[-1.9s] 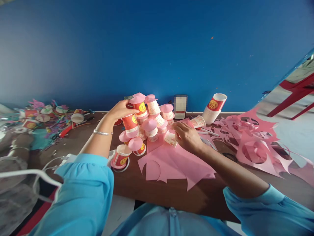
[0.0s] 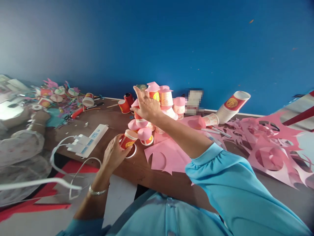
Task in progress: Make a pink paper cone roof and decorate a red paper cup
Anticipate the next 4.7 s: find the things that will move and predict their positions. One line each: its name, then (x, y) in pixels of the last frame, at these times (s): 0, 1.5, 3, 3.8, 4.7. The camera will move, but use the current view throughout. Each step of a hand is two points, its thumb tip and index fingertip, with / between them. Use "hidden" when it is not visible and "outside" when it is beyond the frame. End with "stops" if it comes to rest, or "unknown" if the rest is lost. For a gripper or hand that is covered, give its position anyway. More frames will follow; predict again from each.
red paper cup with pink cone roof: (128, 140) (131, 126) (121, 127) (121, 126) (112, 126)
red paper cup with pink cone roof: (138, 110) (142, 109) (135, 97) (137, 99) (136, 101)
left hand: (129, 145)/(125, 136) (135, 129)/(129, 120) (129, 130)/(123, 121) (129, 130)/(124, 121) (123, 131)/(115, 121)
right hand: (131, 106)/(133, 86) (141, 110)/(138, 94) (132, 95)/(130, 87) (133, 94)/(131, 91) (134, 97)/(132, 90)

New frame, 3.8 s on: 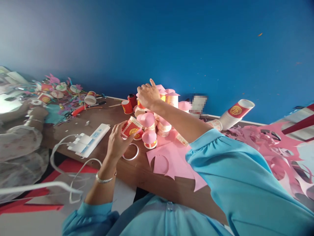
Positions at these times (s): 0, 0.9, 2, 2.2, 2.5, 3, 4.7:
red paper cup with pink cone roof: (132, 128) (123, 127) (124, 129) (124, 129) (124, 130) (125, 130) (146, 131)
red paper cup with pink cone roof: (142, 101) (144, 103) (145, 109) stops
left hand: (134, 132)/(128, 122) (126, 132)/(119, 122) (127, 133)/(120, 123) (127, 133)/(120, 123) (127, 133)/(120, 124) (128, 134)/(121, 125) (151, 141)/(138, 118)
right hand: (139, 95)/(137, 92) (141, 98)/(140, 92) (140, 112)/(141, 107) (143, 127)/(138, 118) (147, 130)/(135, 123) (145, 124)/(136, 116) (148, 138)/(145, 123)

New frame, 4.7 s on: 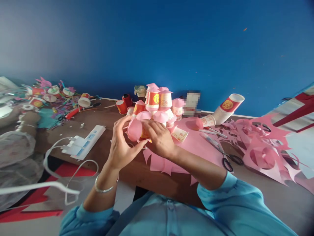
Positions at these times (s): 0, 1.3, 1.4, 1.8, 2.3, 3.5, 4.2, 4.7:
red paper cup with pink cone roof: (140, 130) (168, 124) (168, 125) (167, 128) (168, 135) (168, 137) (168, 138) (166, 140)
red paper cup with pink cone roof: (139, 108) (134, 104) (134, 104) (127, 109) (112, 112) (118, 122) stops
white patterned cup with pink cone roof: (130, 111) (130, 111) (130, 111) (130, 111) (130, 111) hidden (141, 109) (143, 110)
right hand: (142, 136)/(138, 122) (166, 129)/(169, 119) (166, 129)/(169, 120) (166, 134)/(168, 121) (165, 140)/(167, 127) (167, 142)/(167, 132) (166, 144)/(166, 133) (165, 146)/(165, 134)

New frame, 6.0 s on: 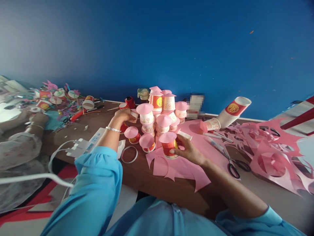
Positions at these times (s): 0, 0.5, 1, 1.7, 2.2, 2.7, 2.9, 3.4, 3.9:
red paper cup with pink cone roof: (169, 145) (168, 146) (168, 147) (167, 148) (167, 147) (155, 140) (130, 127) (132, 98) hidden
red paper cup with pink cone roof: (123, 127) (123, 127) (121, 127) (132, 111) (138, 111) (137, 114) stops
right hand: (168, 150)/(167, 140) (167, 153)/(165, 140) (167, 153)/(165, 140) (166, 154)/(165, 142) (167, 154)/(166, 142) (151, 153)/(157, 130) (148, 151)/(150, 130) (163, 156)/(161, 149) (164, 157)/(161, 151)

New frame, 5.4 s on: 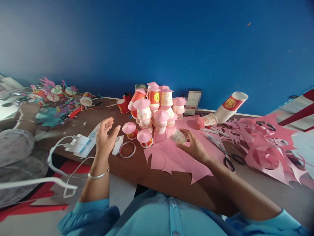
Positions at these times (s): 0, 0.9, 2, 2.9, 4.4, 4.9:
white patterned cup with pink cone roof: (177, 136) (175, 144) (193, 138) (182, 93) stops
left hand: (120, 126)/(113, 119) (165, 159)/(158, 142) (175, 155)/(170, 144) (165, 152)/(168, 151) (176, 153)/(180, 154) (181, 149)/(185, 150)
right hand: (176, 144)/(178, 130) (174, 150)/(175, 136) (187, 145)/(187, 132) (177, 97)/(181, 90) unknown

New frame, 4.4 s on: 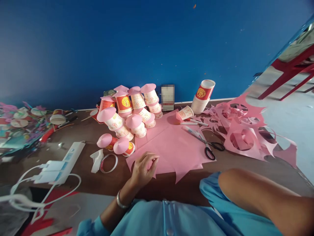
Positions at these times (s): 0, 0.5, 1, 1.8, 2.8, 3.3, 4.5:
white patterned cup with pink cone roof: (185, 114) (185, 114) (183, 115) (166, 125) (131, 110) (129, 114) (129, 115)
left hand: (154, 158)/(159, 158) (159, 153)/(163, 153) (169, 144)/(172, 140) (165, 137)/(160, 127) (152, 154)/(153, 149) (151, 154)/(152, 149) (173, 142)/(174, 136)

